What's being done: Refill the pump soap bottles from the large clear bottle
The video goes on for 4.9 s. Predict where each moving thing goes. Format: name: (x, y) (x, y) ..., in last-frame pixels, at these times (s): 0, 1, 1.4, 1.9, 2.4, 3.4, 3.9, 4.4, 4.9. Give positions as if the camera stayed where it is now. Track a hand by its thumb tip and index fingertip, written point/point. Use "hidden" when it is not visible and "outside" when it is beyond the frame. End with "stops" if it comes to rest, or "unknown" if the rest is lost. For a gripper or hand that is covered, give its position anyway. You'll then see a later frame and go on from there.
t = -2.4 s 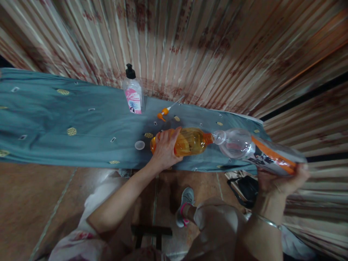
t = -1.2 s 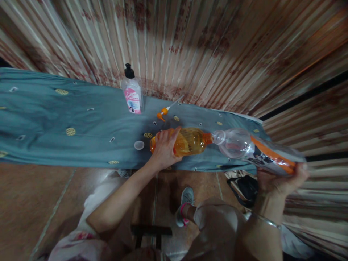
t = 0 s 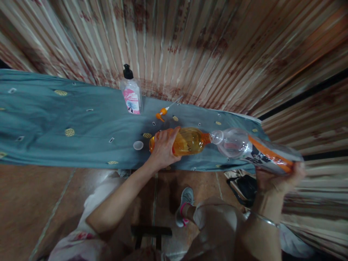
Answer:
right hand: (303, 164)/(285, 154) (297, 161)/(281, 151) (296, 160)/(278, 150) (299, 161)/(280, 149) (301, 162)/(283, 149) stops

